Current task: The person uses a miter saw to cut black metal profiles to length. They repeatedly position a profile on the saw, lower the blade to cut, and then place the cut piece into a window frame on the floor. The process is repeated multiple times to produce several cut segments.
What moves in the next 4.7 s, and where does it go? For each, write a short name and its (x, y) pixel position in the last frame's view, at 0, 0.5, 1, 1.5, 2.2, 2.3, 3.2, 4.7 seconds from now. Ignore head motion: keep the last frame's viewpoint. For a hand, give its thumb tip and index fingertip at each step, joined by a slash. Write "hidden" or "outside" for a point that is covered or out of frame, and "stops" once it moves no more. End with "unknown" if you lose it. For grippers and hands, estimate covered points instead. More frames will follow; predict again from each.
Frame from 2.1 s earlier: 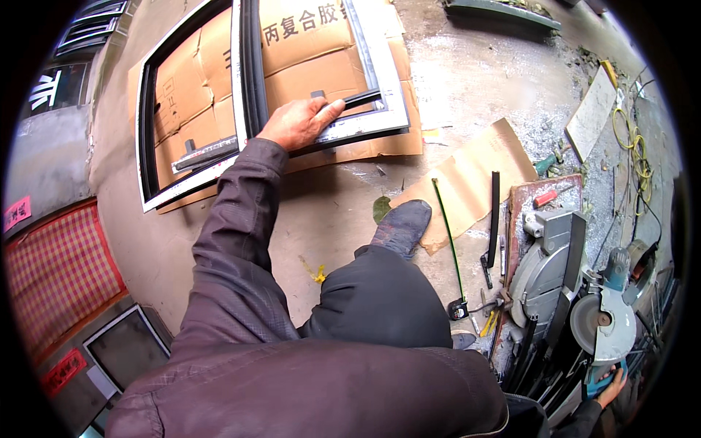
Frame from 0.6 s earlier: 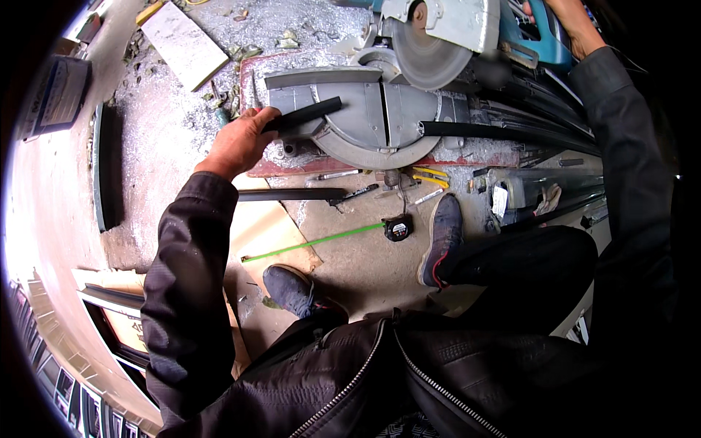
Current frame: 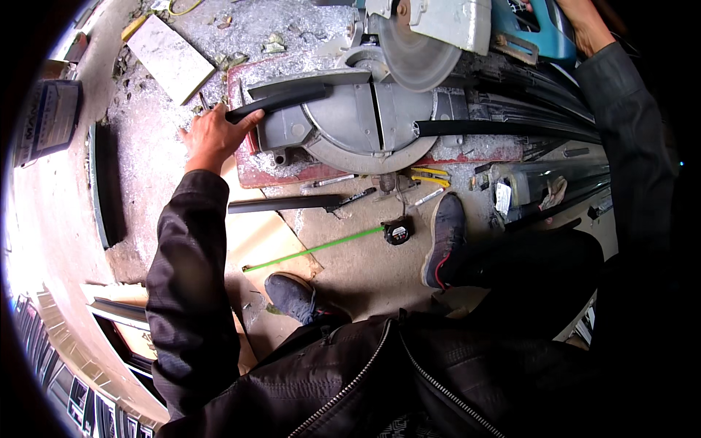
short black metal profile: (275, 102) (304, 92) stops
miter saw head with silver guard and teal handle: (449, 22) (448, 25) (447, 38) (439, 66) (434, 88) stops
left hand: (260, 114)/(225, 121) (273, 103)/(245, 103) (277, 102)/(246, 102) stops
right hand: outside outside outside (531, 40)/(533, 16) (520, 97)/(535, 65) (518, 99)/(534, 67) (515, 107)/(534, 73) (522, 93)/(532, 61)

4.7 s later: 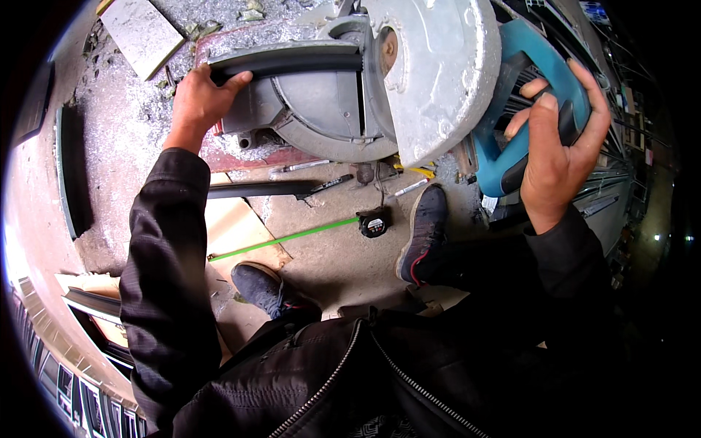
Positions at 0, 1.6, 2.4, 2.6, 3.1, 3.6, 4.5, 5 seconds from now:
miter saw head with silver guard and teal handle: (437, 69) (441, 62) (435, 67) (435, 68) (432, 69) (429, 72) (420, 77) (417, 77)
right hand: (546, 99)/(562, 63) (552, 83)/(567, 49) (541, 97)/(565, 65) (539, 99)/(565, 67) (534, 107)/(562, 72) (528, 114)/(558, 82) (505, 132)/(545, 102) (497, 138)/(539, 110)

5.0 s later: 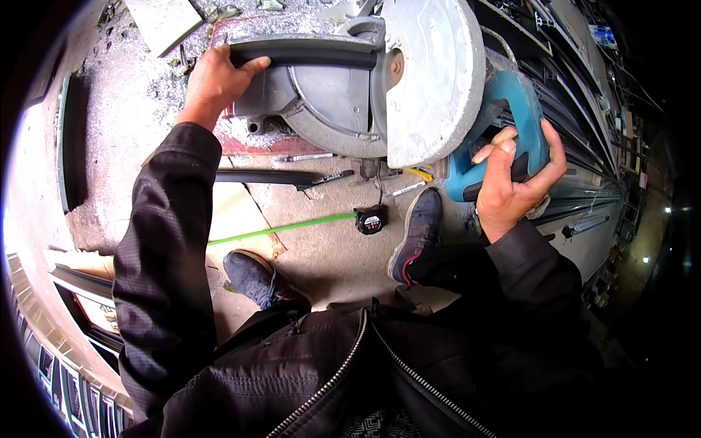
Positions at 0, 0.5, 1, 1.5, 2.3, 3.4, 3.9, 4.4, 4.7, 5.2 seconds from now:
short black metal profile: (301, 56) (302, 56) (303, 56) (250, 85) (136, 305) (137, 303) (157, 332) (154, 331) (153, 328) (158, 324)
miter saw head with silver guard and teal handle: (430, 80) (438, 74) (451, 60) (471, 34) outside outside outside stops
left hand: (267, 61)/(230, 63) (268, 60)/(231, 61) (267, 60)/(234, 62) (213, 107)/(202, 111) (153, 339)/(156, 336) (146, 313)/(139, 308) (163, 340)/(166, 343) (157, 340)/(169, 346) (153, 338)/(168, 342) (157, 336)/(174, 340)
right hand: (500, 143)/(541, 121) (520, 126)/(554, 102) (548, 88)/(567, 64) (569, 50)/(576, 32) outside unknown

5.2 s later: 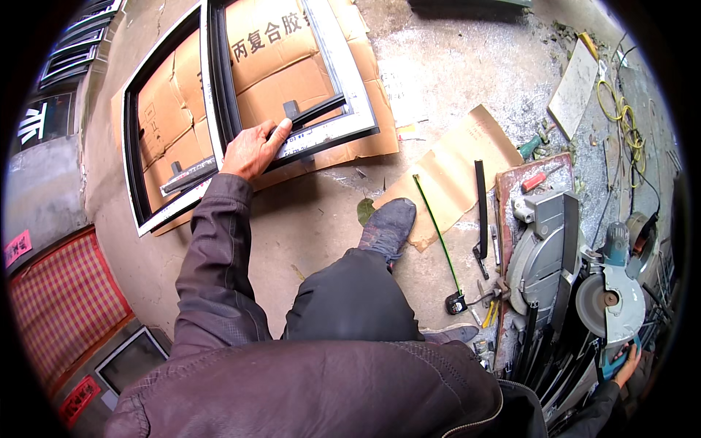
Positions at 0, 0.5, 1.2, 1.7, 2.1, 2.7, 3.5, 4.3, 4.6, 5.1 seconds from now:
short black metal profile: (297, 119) (298, 121) (297, 122) (299, 123) (298, 123) (248, 72) (405, 115) (535, 180) (546, 196) (552, 212)
miter saw head with silver guard and teal handle: (621, 307) (622, 307) (621, 305) (622, 306) (623, 305) (625, 307) (622, 312) (611, 303) stops
left hand: (287, 122)/(270, 142) (322, 149)/(297, 118) (317, 151)/(298, 118) (319, 151)/(302, 123) (317, 109)/(314, 125) (226, 39)/(249, 46) (388, 47)/(405, 68) (552, 164)/(544, 157) (557, 187)/(549, 175) (555, 191)/(559, 168)

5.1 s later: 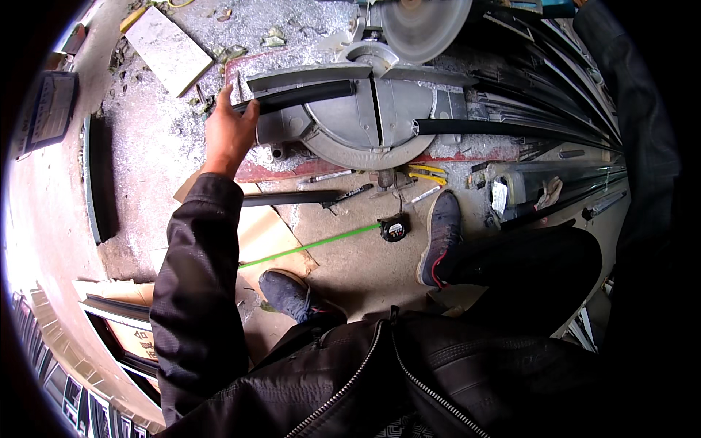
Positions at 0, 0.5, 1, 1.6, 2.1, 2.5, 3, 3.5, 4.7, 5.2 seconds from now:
short black metal profile: (289, 97) (295, 92) (307, 88) stops
miter saw head with silver guard and teal handle: (435, 1) (439, 3) (448, 13) (442, 76) (434, 85) stops
left hand: (255, 102)/(232, 91) (260, 105)/(242, 100) (273, 99)/(246, 93) (276, 97)/(247, 97) stops

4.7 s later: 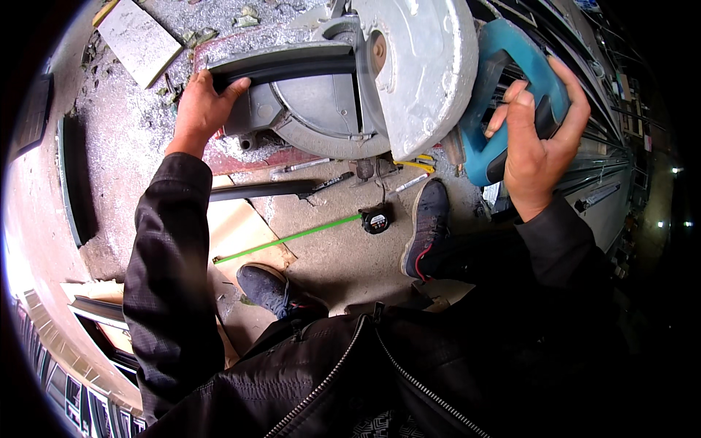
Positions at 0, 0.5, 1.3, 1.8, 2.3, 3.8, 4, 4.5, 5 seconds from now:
miter saw head with silver guard and teal handle: (422, 67) (425, 65) (424, 66) (422, 67) (424, 66) (416, 72) (409, 74) (405, 69) (440, 3)
right hand: (520, 94)/(546, 60) (526, 83)/(547, 50) (526, 86)/(549, 53) (522, 92)/(545, 57) (524, 85)/(547, 52) (502, 112)/(536, 80) (492, 121)/(529, 91) (487, 123)/(528, 93) outside

